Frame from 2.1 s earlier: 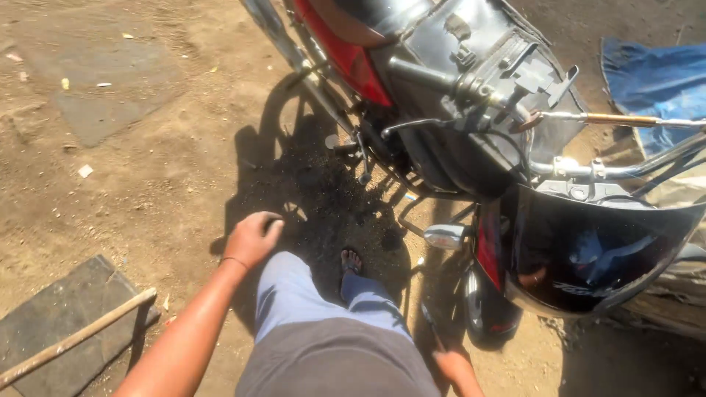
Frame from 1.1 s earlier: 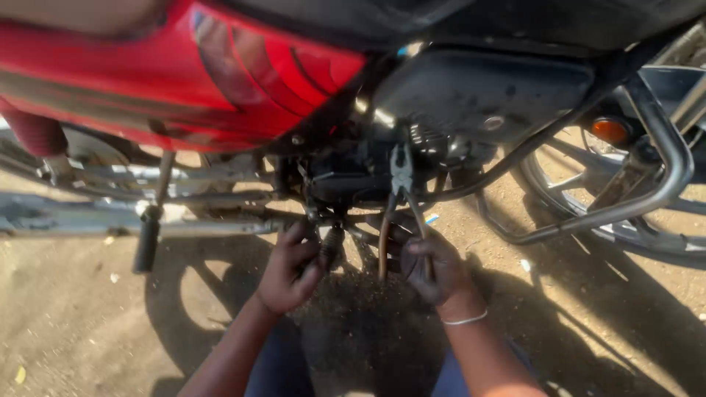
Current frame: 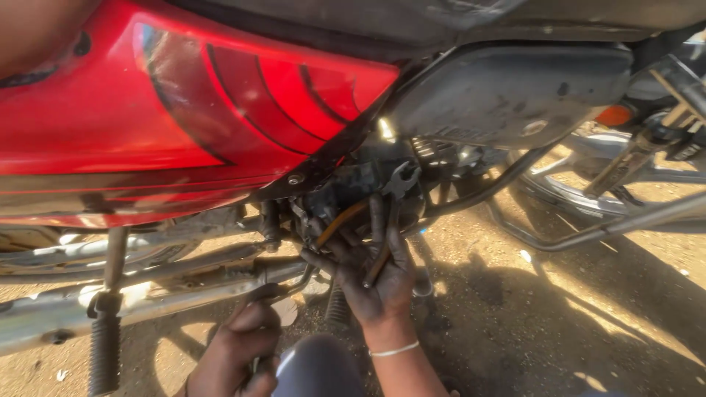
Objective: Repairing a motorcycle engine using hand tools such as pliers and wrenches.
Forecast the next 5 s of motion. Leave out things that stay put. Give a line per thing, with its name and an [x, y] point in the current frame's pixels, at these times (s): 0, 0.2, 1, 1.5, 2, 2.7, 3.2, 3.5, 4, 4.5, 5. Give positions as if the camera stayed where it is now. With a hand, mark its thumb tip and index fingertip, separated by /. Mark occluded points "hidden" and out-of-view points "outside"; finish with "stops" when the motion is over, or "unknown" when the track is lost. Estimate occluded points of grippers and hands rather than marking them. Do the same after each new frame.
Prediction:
orange-handled pliers: [378, 210] [380, 214] [434, 235] [420, 249] [436, 237] [444, 280] [421, 306] stops
metal kick-start lever: [265, 296] [266, 296] [262, 324] [271, 379] stops
left hand: [273, 368]/[266, 358] [269, 360]/[262, 358] [263, 381]/[256, 374] [365, 314]/[383, 260] [381, 212]/[382, 177] [406, 182]/[392, 183] [419, 197]/[414, 172] [417, 202]/[414, 162] [416, 192]/[394, 183] [406, 192]/[391, 180] [387, 181]/[377, 174]
right hand: [395, 225]/[374, 194] [398, 217]/[367, 225] [453, 237]/[447, 275] [441, 241]/[403, 263] [459, 235]/[442, 260] [451, 287]/[460, 298] [471, 267]/[463, 261] [409, 221]/[413, 208] [414, 224]/[415, 199] [416, 222]/[414, 194] [418, 221]/[418, 189]

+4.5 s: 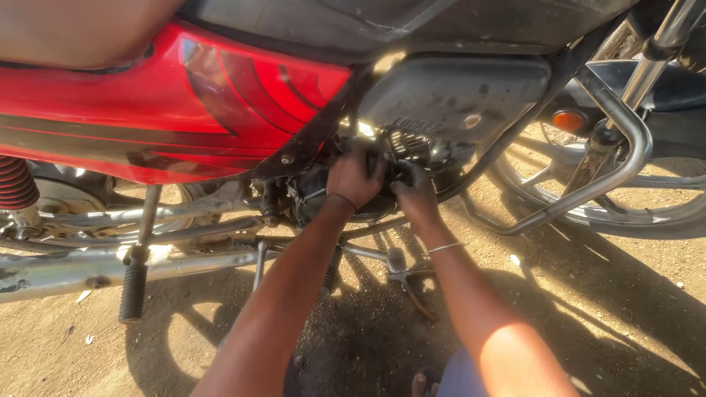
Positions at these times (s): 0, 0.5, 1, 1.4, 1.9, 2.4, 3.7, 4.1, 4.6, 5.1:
oil dipstick with black cap: [396, 170] [399, 169] [403, 168] [397, 169] [398, 157] [376, 219] [331, 242] [329, 243] [327, 242] [331, 252]
left hand: [385, 156]/[374, 148] [369, 146]/[362, 143] [382, 157]/[371, 142] [369, 164]/[363, 142] [353, 154]/[352, 143] [344, 178]/[344, 181] [335, 260]/[341, 255] [333, 262]/[339, 252] [330, 261]/[334, 244] [344, 261]/[358, 244]
right hand: [396, 186]/[397, 165] [397, 184]/[399, 159] [398, 183]/[399, 160] [389, 178]/[396, 155] [396, 160]/[405, 143] [375, 242]/[381, 224] [394, 201]/[381, 158] [416, 174]/[387, 152] [401, 216]/[411, 219] [349, 295]/[350, 261]

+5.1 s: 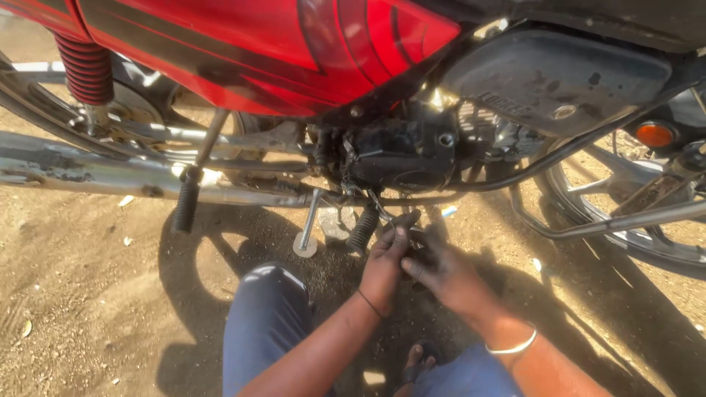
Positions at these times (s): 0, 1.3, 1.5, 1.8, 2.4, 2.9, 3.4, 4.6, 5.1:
oil dipstick with black cap: [390, 218] [461, 228] [472, 229] [438, 266] [456, 291] [456, 269] [545, 265] [476, 129] [453, 131]
left hand: [403, 230]/[416, 216] [212, 189]/[193, 169] [211, 188]/[198, 167] [331, 281]/[334, 238] [348, 154]/[421, 137] [350, 133]/[438, 104] [221, 108]/[270, 79] [209, 189]/[179, 171] [211, 190]/[181, 169]
right hand: [403, 266]/[405, 231] [394, 245]/[401, 247] [440, 248]/[442, 265] [426, 303]/[422, 311] [474, 304]/[475, 303] [473, 304]/[476, 268] [534, 291]/[554, 259] [462, 123]/[482, 104] [438, 138]/[449, 128]

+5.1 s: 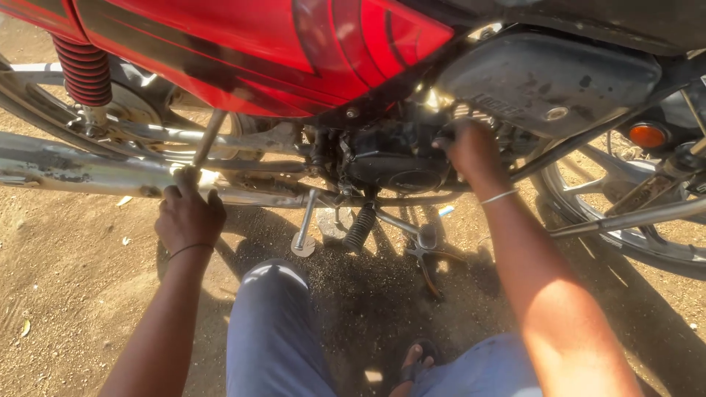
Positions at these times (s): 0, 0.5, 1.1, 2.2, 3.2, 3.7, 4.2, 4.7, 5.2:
oil dipstick with black cap: [448, 135] [455, 127] [573, 152] [554, 150] [559, 155] [566, 154] [555, 159] [574, 160] [589, 154]
left hand: [212, 195]/[182, 175] [224, 198]/[192, 176] [454, 153]/[446, 155] [469, 137]/[464, 143] [502, 227]/[511, 216] [464, 185]/[467, 184] [449, 146]/[450, 145] [467, 160]/[469, 160] [509, 188]/[502, 173]
right hand: [434, 142]/[444, 132] [439, 138]/[447, 126] [609, 165]/[630, 154] [598, 167]/[612, 157] [609, 175]/[621, 166] [616, 174]/[626, 164] [606, 174]/[618, 165] [637, 179]/[648, 169] [654, 177]/[659, 170]

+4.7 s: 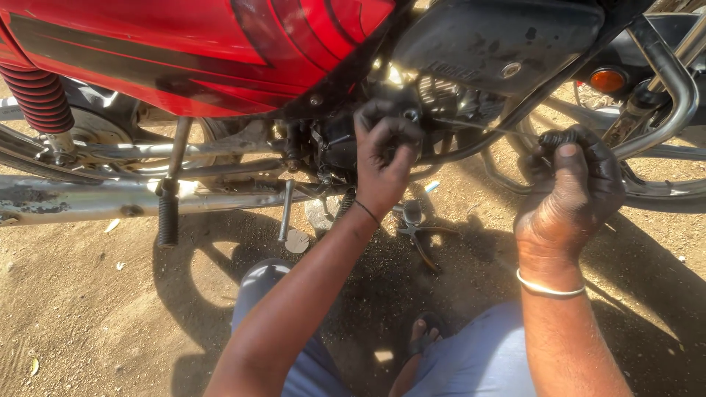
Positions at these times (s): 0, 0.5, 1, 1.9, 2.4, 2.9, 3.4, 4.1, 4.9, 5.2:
oil dipstick with black cap: [505, 131] [522, 122] [512, 125] [445, 113] [399, 118] [394, 113] [395, 121] [388, 119] [397, 122] [390, 119]
left hand: [410, 145]/[412, 145] [442, 169]/[432, 155] [408, 179]/[408, 167] [347, 218]/[344, 208] [346, 217]/[344, 211] [342, 219]/[340, 215] stops
right hand: [565, 142]/[574, 130] [583, 137]/[588, 129] [565, 139]/[572, 130] [434, 114]/[443, 99] [388, 124]/[393, 105] [383, 118]/[400, 115] [394, 125]/[398, 113] [375, 119]/[401, 124] [391, 126]/[398, 108] [388, 117]/[408, 122]

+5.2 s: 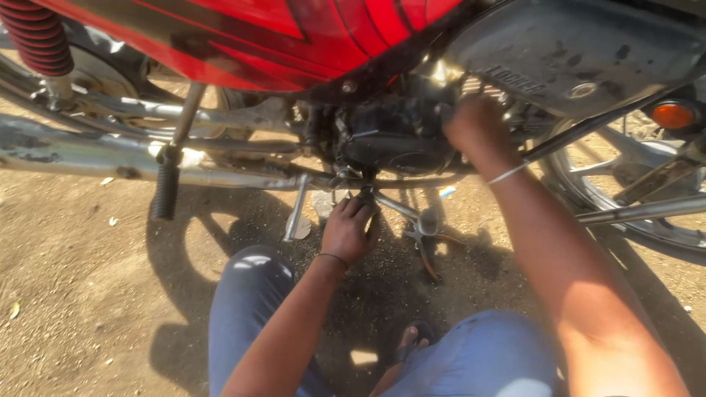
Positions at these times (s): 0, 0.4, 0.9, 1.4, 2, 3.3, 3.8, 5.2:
orange-handled pliers: [426, 243] [426, 243] [426, 243] [426, 243] [426, 243] [447, 248] hidden [453, 213]
right hand: [448, 110]/[468, 120] [445, 109]/[461, 116] [442, 109]/[459, 105] [437, 107]/[454, 124] [462, 97]/[470, 101] [450, 231]/[453, 216] [431, 263]/[441, 250] [481, 237]/[469, 211]

